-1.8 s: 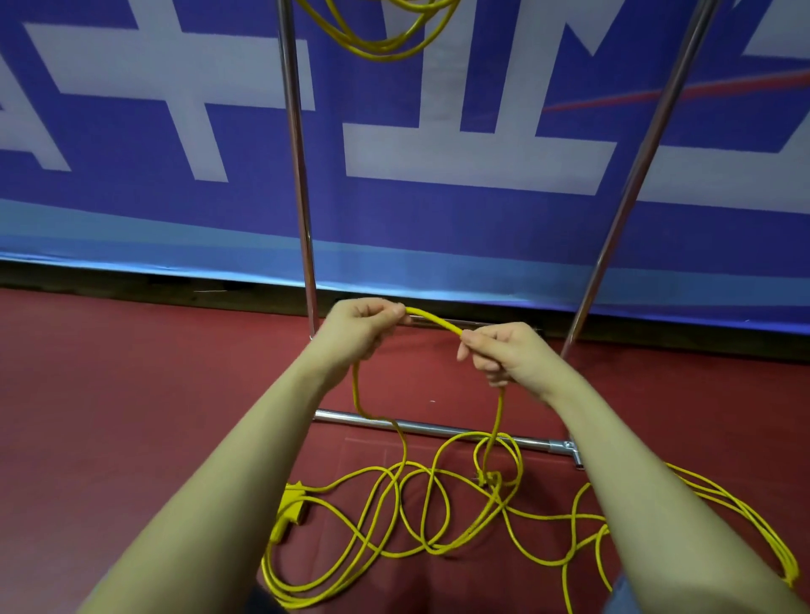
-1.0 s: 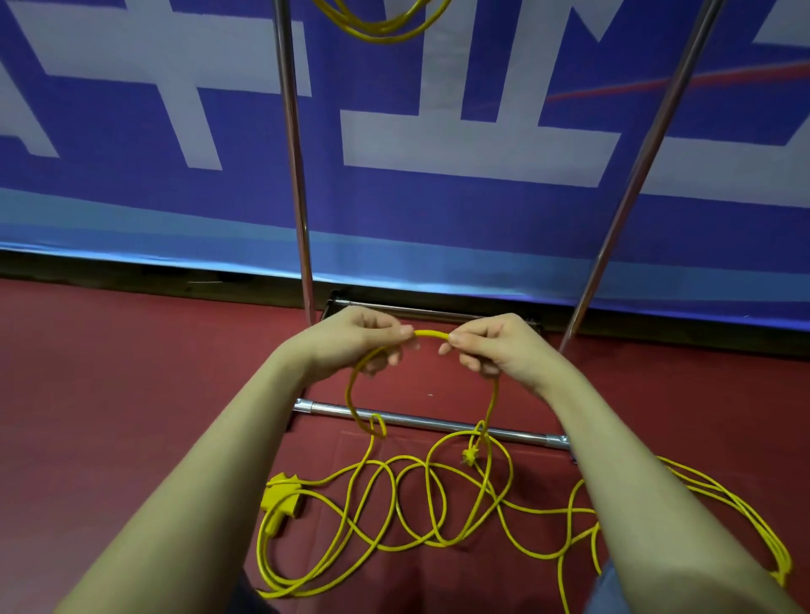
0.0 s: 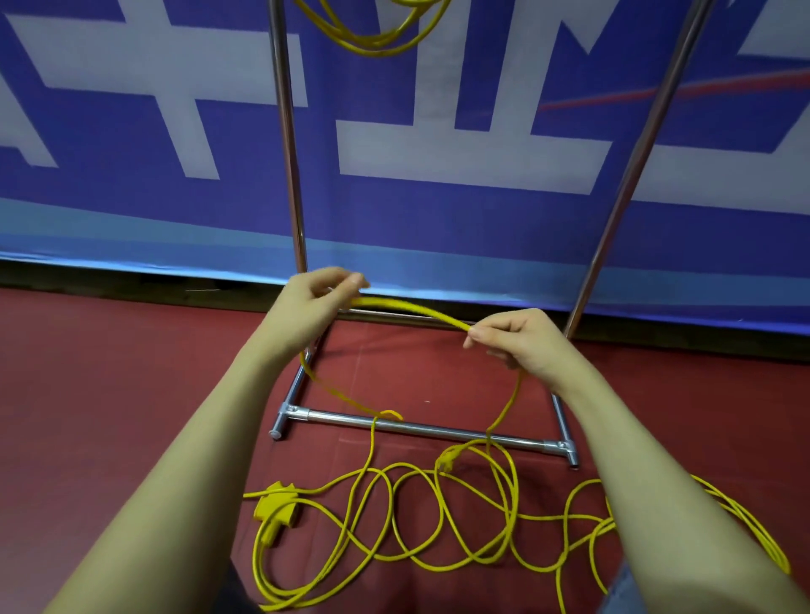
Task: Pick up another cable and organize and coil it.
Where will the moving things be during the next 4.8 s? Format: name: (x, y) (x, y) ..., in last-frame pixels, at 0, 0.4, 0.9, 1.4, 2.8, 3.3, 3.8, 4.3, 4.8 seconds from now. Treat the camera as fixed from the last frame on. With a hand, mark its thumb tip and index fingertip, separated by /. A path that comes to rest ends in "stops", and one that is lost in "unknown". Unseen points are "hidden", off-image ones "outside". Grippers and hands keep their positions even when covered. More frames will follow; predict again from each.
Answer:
left hand: (360, 276)/(369, 286) (420, 321)/(417, 339) (337, 283)/(335, 316) (385, 323)/(374, 350) (348, 310)/(346, 324) (417, 327)/(416, 350) (351, 309)/(351, 323) (393, 318)/(387, 355) (371, 321)/(369, 334)
right hand: (468, 329)/(465, 346) (452, 324)/(448, 345) (489, 321)/(482, 330) (444, 335)/(442, 339) (476, 347)/(471, 363) (452, 333)/(449, 351) (478, 347)/(472, 363) (460, 346)/(455, 360) (457, 351)/(452, 368)

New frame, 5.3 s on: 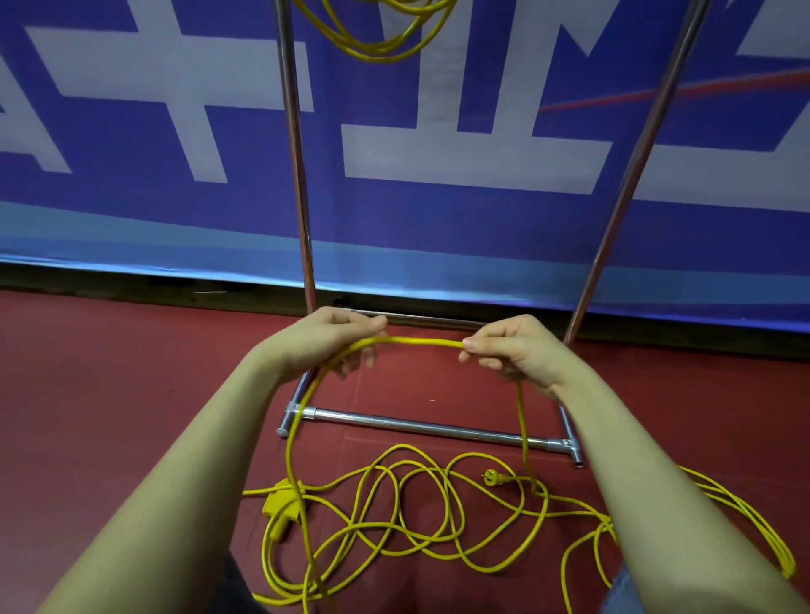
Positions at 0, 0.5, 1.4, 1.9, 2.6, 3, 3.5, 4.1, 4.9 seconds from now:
left hand: (389, 321)/(381, 356) (395, 325)/(391, 346) (429, 327)/(429, 352) (351, 311)/(352, 323) (406, 321)/(406, 346) (394, 326)/(389, 341) (394, 331)/(387, 350) (356, 295)/(362, 308) (402, 303)/(404, 318)
right hand: (460, 342)/(459, 360) (447, 346)/(444, 362) (453, 327)/(452, 349) (481, 343)/(482, 366) (463, 321)/(469, 352) (455, 344)/(454, 357) (459, 350)/(456, 356) (468, 353)/(463, 362) (449, 341)/(450, 355)

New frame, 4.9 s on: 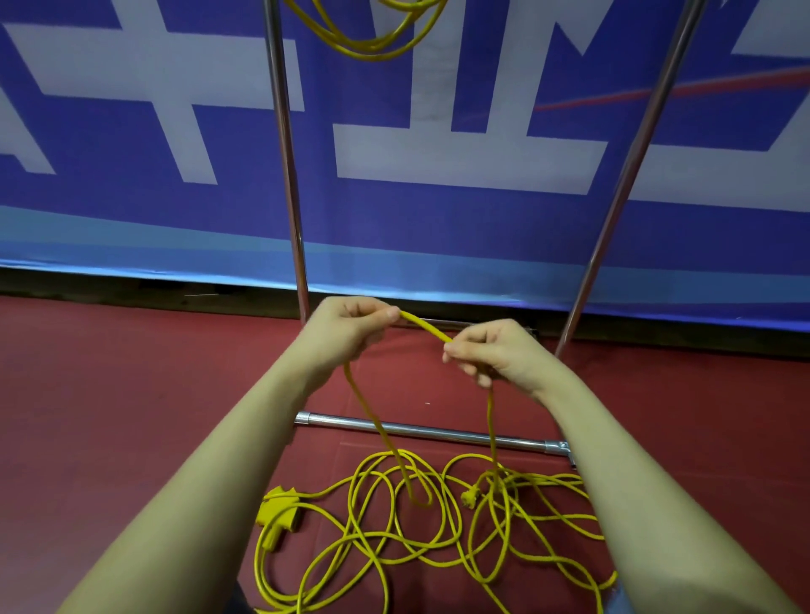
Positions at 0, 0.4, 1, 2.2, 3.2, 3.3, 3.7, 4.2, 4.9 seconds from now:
left hand: (395, 309)/(398, 324) (334, 291)/(346, 308) (413, 304)/(416, 321) (371, 319)/(393, 312) (364, 319)/(370, 336) (369, 340)/(379, 363) (425, 335)/(424, 354) (353, 302)/(356, 318) (416, 297)/(416, 318)
right hand: (444, 347)/(445, 362) (494, 315)/(488, 327) (453, 332)/(452, 351) (500, 312)/(488, 316) (477, 339)/(473, 360) (477, 340)/(472, 359) (448, 353)/(441, 369) (468, 345)/(463, 361) (456, 320)/(448, 361)

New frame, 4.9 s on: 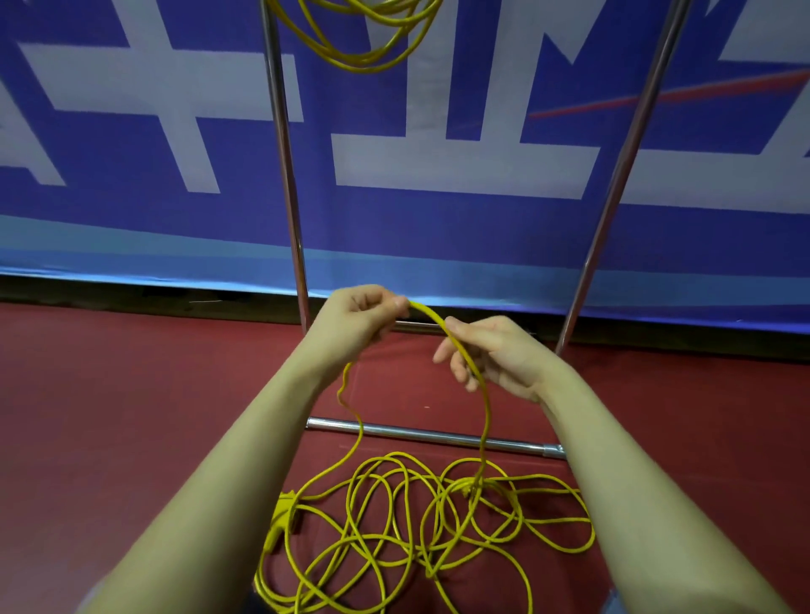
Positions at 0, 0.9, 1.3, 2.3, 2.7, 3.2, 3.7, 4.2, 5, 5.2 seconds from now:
left hand: (405, 298)/(405, 318) (405, 322)/(395, 353) (387, 300)/(358, 324) (361, 264)/(372, 290) (368, 304)/(369, 332) (413, 323)/(404, 345) (444, 330)/(444, 335) (448, 344)/(440, 354) (409, 303)/(415, 327) (438, 332)/(434, 347)
right hand: (445, 320)/(437, 360) (428, 337)/(424, 353) (433, 346)/(426, 383) (465, 343)/(461, 360) (461, 326)/(461, 346) (471, 312)/(469, 336) (468, 325)/(479, 354) (467, 326)/(473, 355) (466, 330)/(468, 353) (451, 323)/(453, 347)

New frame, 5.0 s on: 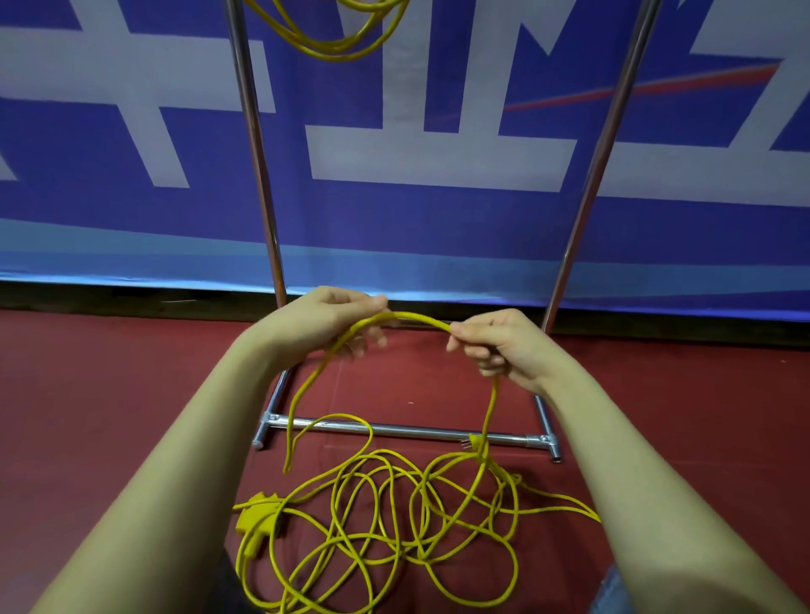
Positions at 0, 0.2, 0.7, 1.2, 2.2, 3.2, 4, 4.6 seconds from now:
yellow extension cable: (405, 491) (404, 496) (398, 494) (398, 483) (405, 490) (422, 474) (419, 475) (426, 480)
left hand: (388, 302)/(395, 327) (418, 331)/(415, 346) (362, 301)/(371, 318) (394, 269)/(403, 291) (396, 285)/(397, 313) (428, 305)/(438, 330) (370, 311)/(391, 326) (428, 334)/(427, 355)
right hand: (447, 328)/(450, 351) (431, 321)/(434, 346) (445, 341)/(435, 359) (435, 297)/(429, 321) (453, 334)/(442, 351) (463, 309)/(459, 335) (488, 318)/(481, 335) (450, 335)/(449, 355)

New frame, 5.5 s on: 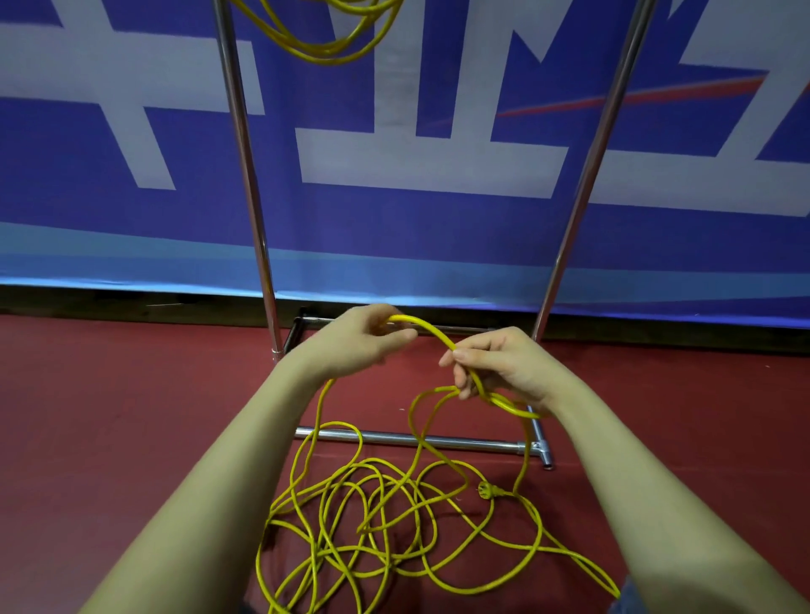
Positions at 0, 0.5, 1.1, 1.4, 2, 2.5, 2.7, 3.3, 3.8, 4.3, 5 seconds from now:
yellow extension cable: (410, 489) (399, 486) (407, 485) (408, 485) (403, 480) (396, 475) (394, 473) (407, 489) (400, 486) stops
left hand: (412, 329)/(407, 339) (417, 318)/(415, 344) (414, 313)/(414, 335) (396, 311)/(400, 333) (411, 302)/(410, 326) (386, 283)/(393, 309) (371, 272)/(383, 299) (390, 323)/(369, 364) (336, 326)/(334, 337) (376, 319)/(378, 346) (342, 330)/(349, 351)
right hand: (452, 356)/(443, 366) (446, 359)/(434, 363) (448, 375)/(435, 355) (463, 345)/(462, 347) (462, 338)/(458, 350) (486, 336)/(476, 342) (497, 341)/(486, 347) (493, 292)/(485, 305) (501, 307)/(489, 314) (457, 333)/(448, 349) (464, 353)/(469, 371)

